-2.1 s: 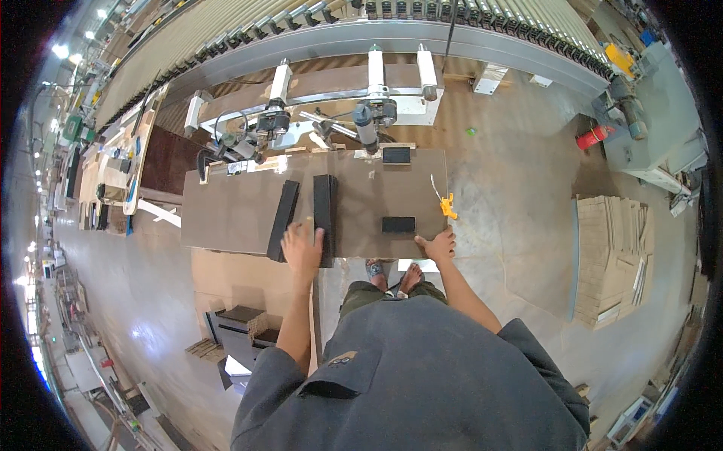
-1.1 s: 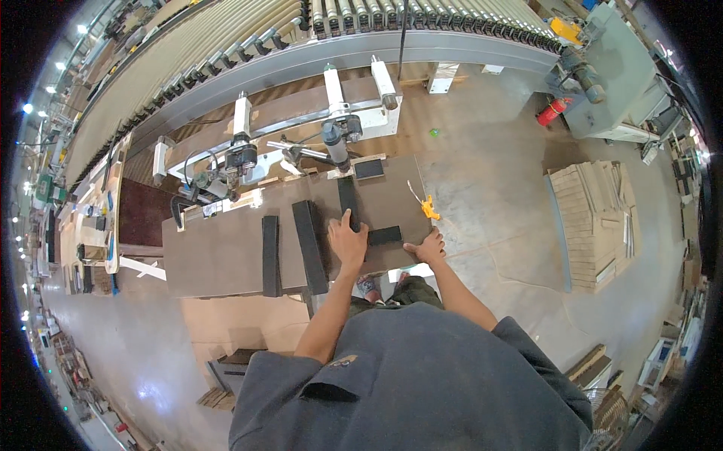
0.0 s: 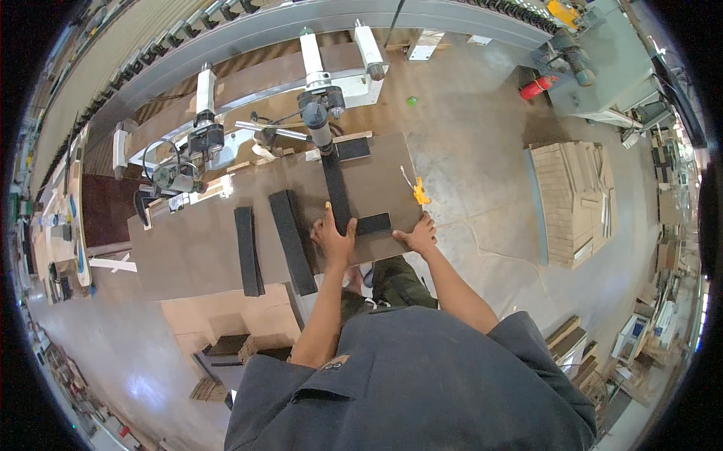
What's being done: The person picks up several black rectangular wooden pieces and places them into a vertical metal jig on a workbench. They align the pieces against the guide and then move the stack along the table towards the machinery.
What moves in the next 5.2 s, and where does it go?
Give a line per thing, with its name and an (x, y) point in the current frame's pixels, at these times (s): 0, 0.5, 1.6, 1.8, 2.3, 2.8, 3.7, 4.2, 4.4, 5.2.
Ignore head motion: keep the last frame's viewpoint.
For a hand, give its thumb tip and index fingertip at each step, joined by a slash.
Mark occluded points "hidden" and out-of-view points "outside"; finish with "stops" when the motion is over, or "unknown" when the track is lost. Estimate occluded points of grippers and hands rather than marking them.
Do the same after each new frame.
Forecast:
long black wooden strip: (338, 195) (336, 194) (338, 192) (337, 192) (335, 196) (330, 189) (352, 199) (324, 194) (327, 193) (339, 194)
left hand: (356, 219)/(327, 203) (344, 216)/(337, 203) (344, 209)/(340, 197) (343, 208)/(338, 196) (346, 205)/(327, 189) (340, 196)/(314, 175) (344, 210)/(354, 188) (338, 197)/(315, 192) (333, 185)/(313, 177) (348, 239)/(336, 219)

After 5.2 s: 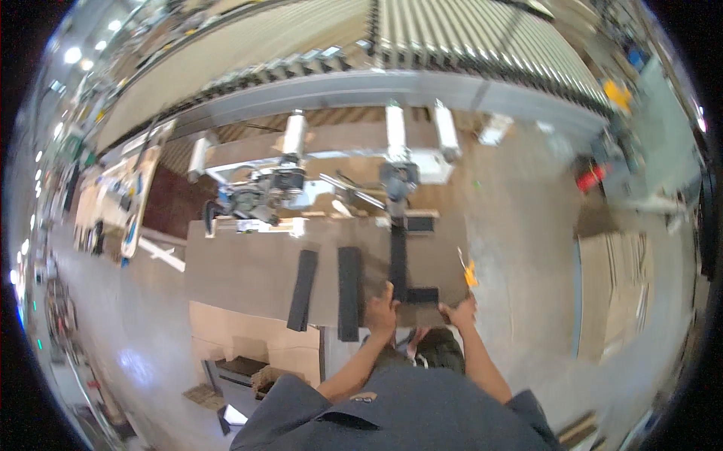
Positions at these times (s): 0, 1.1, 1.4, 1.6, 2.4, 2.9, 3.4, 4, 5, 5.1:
long black wooden strip: (398, 262) (400, 264) (400, 263) (401, 264) (395, 264) (375, 278) (346, 294) stops
long black wooden strip: (302, 291) (302, 291) (302, 291) (302, 291) (302, 291) (302, 291) (302, 291) (303, 272) (399, 264) (398, 263)
left hand: (396, 303)/(390, 283) (402, 295)/(394, 278) (401, 294)/(394, 277) (399, 295)/(394, 278) (403, 276)/(393, 259) (381, 308)/(370, 289) (321, 295)/(305, 285) (316, 297)/(296, 281) (402, 291)/(387, 275) (401, 301)/(390, 283)

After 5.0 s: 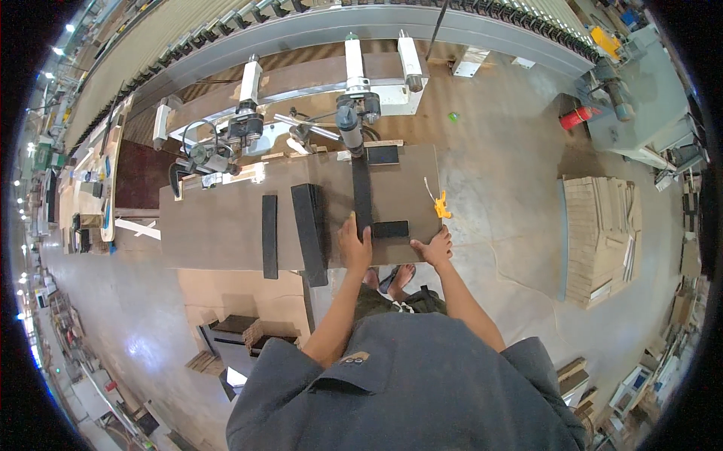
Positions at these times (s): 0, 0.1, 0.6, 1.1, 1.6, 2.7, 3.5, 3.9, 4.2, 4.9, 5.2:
long black wooden strip: (363, 198) (362, 198) (359, 202) (358, 200) (357, 199) (357, 192) (357, 194) (373, 217) (368, 214) (356, 198) (361, 201)
left hand: (369, 227)/(352, 211) (370, 238)/(356, 219) (363, 240)/(354, 222) (360, 240)/(352, 223) (359, 237)/(351, 220) (358, 232)/(348, 217) (363, 202)/(335, 186) (365, 219)/(357, 193) (357, 211)/(369, 198) (366, 202)/(345, 191) (367, 238)/(346, 220)
right hand: (410, 244)/(446, 225) (410, 243)/(446, 225) (403, 243)/(441, 230) (404, 242)/(439, 227) (404, 240)/(438, 224) (398, 232)/(432, 220) (396, 240)/(432, 222) (405, 238)/(436, 224) (401, 235)/(433, 220) (405, 239)/(437, 223) (408, 241)/(441, 225)

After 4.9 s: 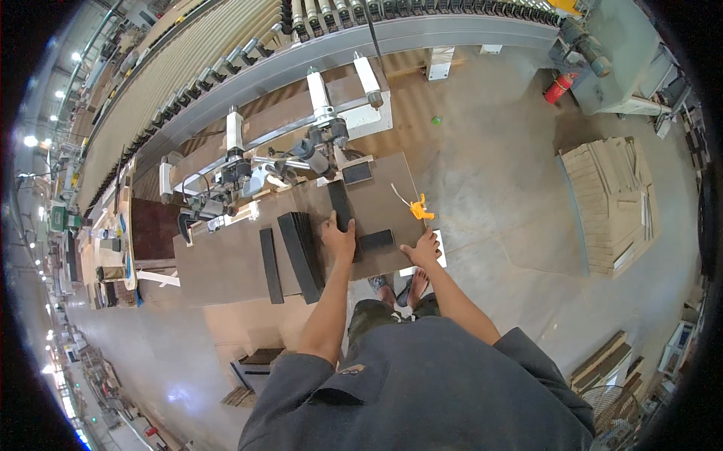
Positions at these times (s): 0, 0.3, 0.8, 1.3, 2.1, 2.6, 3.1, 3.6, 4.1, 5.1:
long black wooden strip: (343, 218) (348, 219) (348, 214) (350, 218) (347, 214) (345, 215) (340, 213) (332, 216) (291, 248) (293, 256)
long black wooden strip: (270, 266) (270, 266) (270, 266) (270, 266) (270, 266) (270, 266) (270, 266) (270, 266) (270, 266) (362, 238)
left hand: (353, 220)/(333, 213) (361, 253)/(338, 239) (361, 253)/(347, 236) (361, 255)/(346, 238) (359, 252)/(346, 236) (353, 248)/(342, 235) (356, 224)/(338, 209) (346, 228)/(331, 211) (307, 272)/(295, 257) (371, 256)/(356, 245)

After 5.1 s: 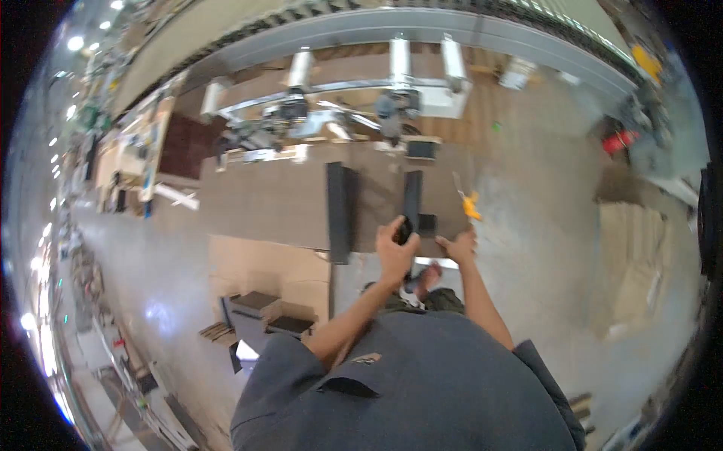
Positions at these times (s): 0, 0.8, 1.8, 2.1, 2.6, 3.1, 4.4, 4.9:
long black wooden strip: (410, 214) (402, 186) (403, 190) (408, 190) (405, 187) (402, 179) (401, 188) (402, 199)
left hand: (413, 235)/(401, 219) (411, 190)/(401, 176) (402, 230)/(395, 212) (404, 231)/(398, 215) (404, 225)/(398, 208) (401, 216)/(395, 199) (409, 203)/(393, 197) (416, 212)/(392, 200)
right hand: (436, 240)/(472, 225) (439, 243)/(477, 229) (449, 247)/(482, 230) (452, 249)/(484, 229) (452, 244)/(485, 226) (447, 234)/(483, 218) (446, 236)/(481, 220) (439, 240)/(477, 227)

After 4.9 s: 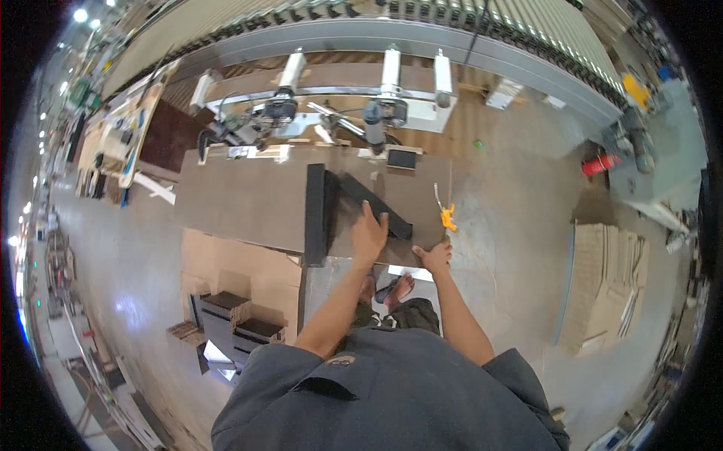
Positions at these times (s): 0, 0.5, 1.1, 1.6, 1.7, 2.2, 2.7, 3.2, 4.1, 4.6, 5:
long black wooden strip: (376, 206) (396, 216) (375, 190) (372, 194) (373, 195) (372, 195) (371, 191) (372, 199) stops
left hand: (390, 220)/(366, 207) (383, 225)/(386, 207) (384, 200)/(366, 185) (385, 207)/(363, 193) (385, 209)/(363, 193) (372, 226)/(361, 207) (381, 216)/(359, 201) (371, 240)/(360, 217) (368, 238)/(360, 216) stops

